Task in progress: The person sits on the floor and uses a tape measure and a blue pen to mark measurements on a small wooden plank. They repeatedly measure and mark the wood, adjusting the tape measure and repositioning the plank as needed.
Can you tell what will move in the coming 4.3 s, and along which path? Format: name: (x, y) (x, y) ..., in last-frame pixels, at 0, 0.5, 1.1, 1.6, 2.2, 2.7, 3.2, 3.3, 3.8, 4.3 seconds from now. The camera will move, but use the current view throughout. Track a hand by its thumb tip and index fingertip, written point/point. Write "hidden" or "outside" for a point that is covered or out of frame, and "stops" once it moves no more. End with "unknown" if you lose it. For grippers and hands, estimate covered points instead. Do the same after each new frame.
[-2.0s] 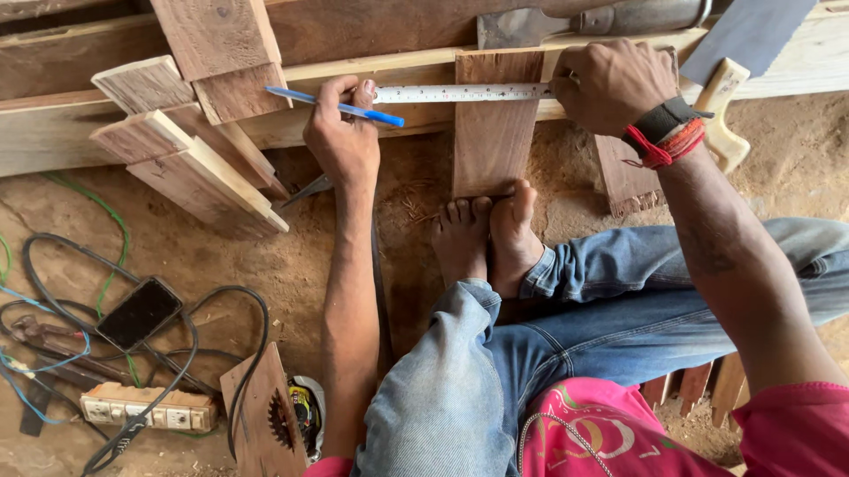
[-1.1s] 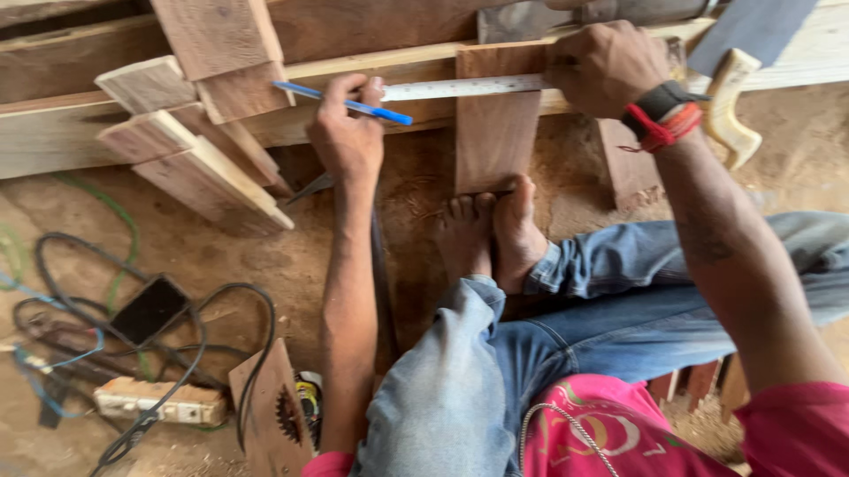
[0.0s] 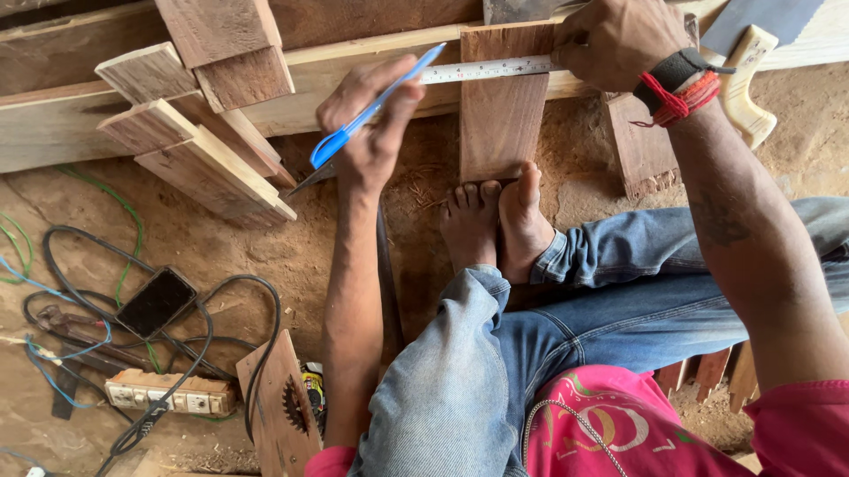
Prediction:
blue pen: (377, 105) (407, 85) (400, 83) (410, 90) (411, 90) (413, 91) (410, 90) (415, 89) (406, 89) (394, 56)
blue and white tape measure: (515, 66) (513, 65) (513, 66) (512, 67) (515, 65) (517, 67) (514, 66) (515, 66) (513, 67) (511, 40)
left hand: (403, 80)/(406, 67) (449, 58)/(451, 56) (442, 58)/(440, 49) (451, 63)/(450, 55) (455, 69)/(456, 60) (458, 66)/(459, 59) (456, 66)/(456, 57) (455, 66)/(455, 57) (451, 65)/(451, 56) (442, 31)/(441, 21)
right hand: (563, 48)/(565, 40) (556, 52)/(565, 37) (554, 50)/(561, 41) (557, 52)/(560, 42) (557, 53)/(560, 44) (557, 55)/(561, 39) (565, 47)/(562, 40) (564, 48)/(561, 40) (562, 49)/(565, 42) (565, 29)/(570, 23)

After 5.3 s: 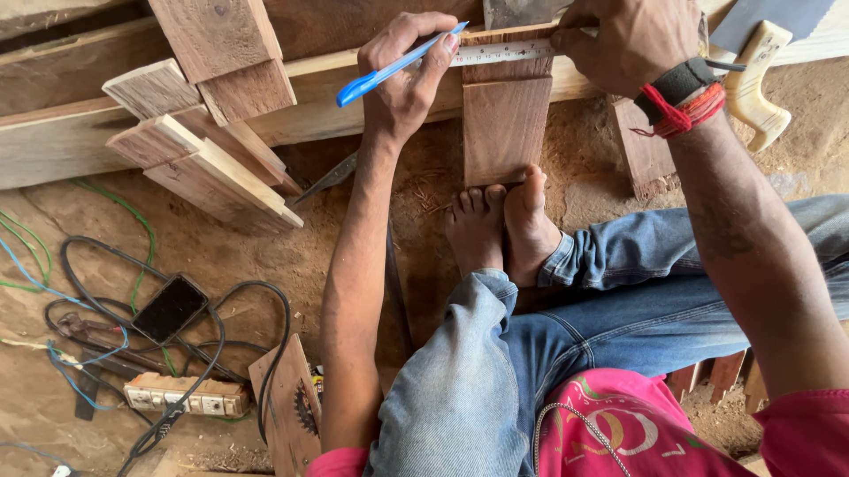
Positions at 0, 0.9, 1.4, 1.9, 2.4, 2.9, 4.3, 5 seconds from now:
blue pen: (401, 64) (395, 68) (398, 66) (413, 67) (415, 66) (412, 67) (457, 210) (437, 221)
blue and white tape measure: (515, 52) (515, 50) (518, 49) (517, 50) (517, 50) (517, 51) (572, 190) (572, 190)
left hand: (450, 35)/(452, 23) (448, 44)/(450, 39) (450, 38)/(454, 34) (461, 46)/(463, 39) (462, 45)/(464, 39) (464, 46)/(466, 39) (468, 176)/(475, 164) (452, 187)/(455, 174)
right hand: (569, 38)/(576, 32) (573, 32)/(577, 25) (574, 32)/(578, 26) (574, 33)/(580, 23) (578, 26)/(578, 22) (575, 29)/(579, 23) (798, 26)/outside outside

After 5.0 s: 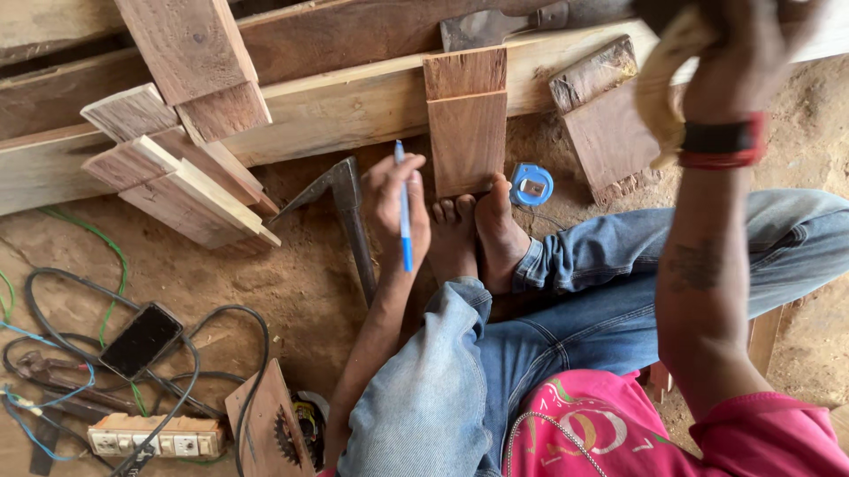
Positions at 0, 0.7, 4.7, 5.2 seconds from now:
blue pen: (403, 205) (399, 182) (411, 112) (392, 73)
hand saw with cream handle: (677, 29) hidden (466, 57) (471, 40)
left hand: (415, 172)/(418, 159) (414, 152)/(410, 136) (431, 73)/(431, 78) (418, 42)/(410, 15)

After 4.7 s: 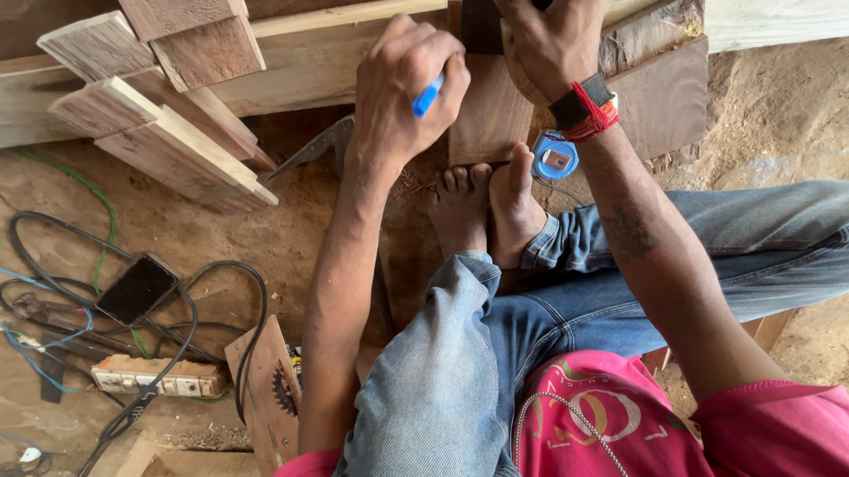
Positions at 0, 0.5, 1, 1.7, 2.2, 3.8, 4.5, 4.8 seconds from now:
blue pen: (428, 93) (412, 56) (522, 142) (541, 135) (401, 83) (446, 167) (183, 32) (250, 147)
small reddish wooden plank: (488, 95) (488, 95) (471, 87) (477, 94) (463, 109) (467, 104) outside (149, 22)
small wooden plank with dark rough end: (658, 90) (658, 90) (658, 90) (658, 90) (658, 90) (658, 90) (658, 90) (658, 128)
hand saw with cream handle: (496, 27) (508, 21) (711, 63) (711, 55) (703, 74) (794, 18) outside outside
left hand: (455, 48)/(454, 52) (446, 22)/outside (516, 141)/(533, 135) (512, 160)/(511, 152) (450, 129)/(428, 82) (484, 170)/(457, 138) (245, 21)/outside (290, 112)/(245, 98)
right hand: outside/(517, 7) outside outside (738, 25)/outside (712, 53)/(775, 11) (733, 28)/outside unknown

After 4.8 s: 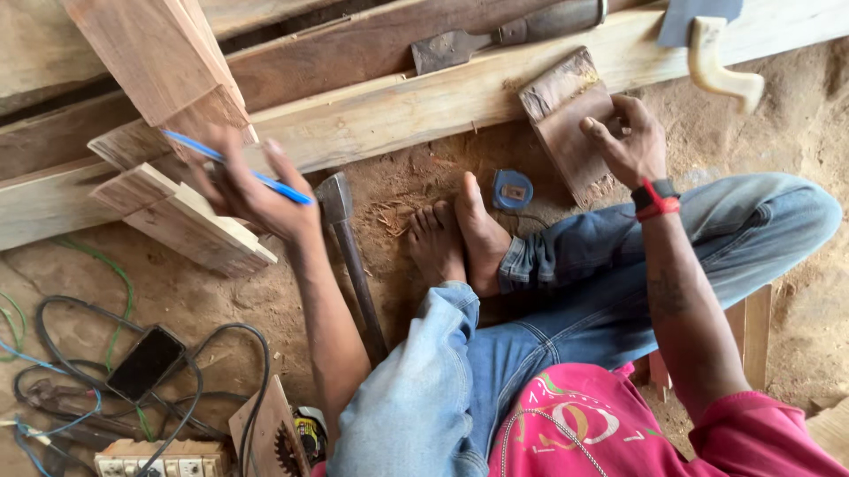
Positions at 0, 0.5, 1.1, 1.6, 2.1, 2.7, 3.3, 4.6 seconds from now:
blue pen: (239, 167) (408, 172) (384, 208) (377, 205) (392, 207) (384, 195) (377, 194) (448, 201)
small wooden plank with dark rough end: (578, 127) (508, 101) (405, 136) (406, 148) (430, 151) (424, 127) stops
left hand: (270, 139)/(234, 128) (447, 177)/(419, 143) (404, 196)/(386, 182) (393, 185)/(381, 170) (406, 188)/(399, 174) (398, 179)/(392, 166) (393, 176)/(388, 166) (495, 218)/(477, 192)
right hand: (588, 123)/(611, 102) (533, 106)/(540, 75) (445, 140)/(453, 116) (446, 144)/(451, 131) (466, 158)/(464, 143) (458, 58)/(462, 60) (505, 154)/(498, 130) (512, 180)/(493, 177)

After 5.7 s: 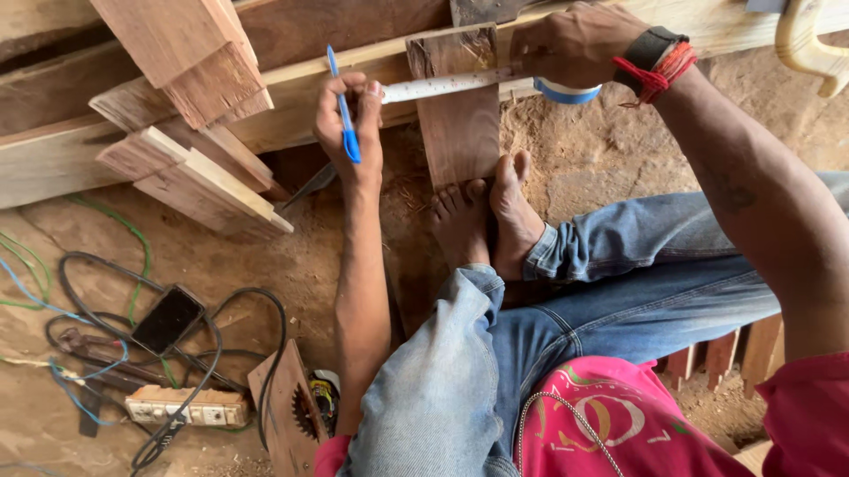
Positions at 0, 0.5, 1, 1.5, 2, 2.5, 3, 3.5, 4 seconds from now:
blue pen: (342, 103) (340, 118) (379, 99) (419, 90) (425, 78) (426, 78) (426, 81) stops
left hand: (370, 83)/(361, 82) (370, 95)/(359, 84) (376, 79)/(404, 37) (460, 64)/(463, 57) (472, 60)/(472, 53) stops
right hand: (518, 64)/(517, 55) (498, 56)/(497, 50) (496, 54)/(492, 49) (485, 55)/(473, 50) (489, 55)/(480, 51) (490, 59)/(483, 54) stops

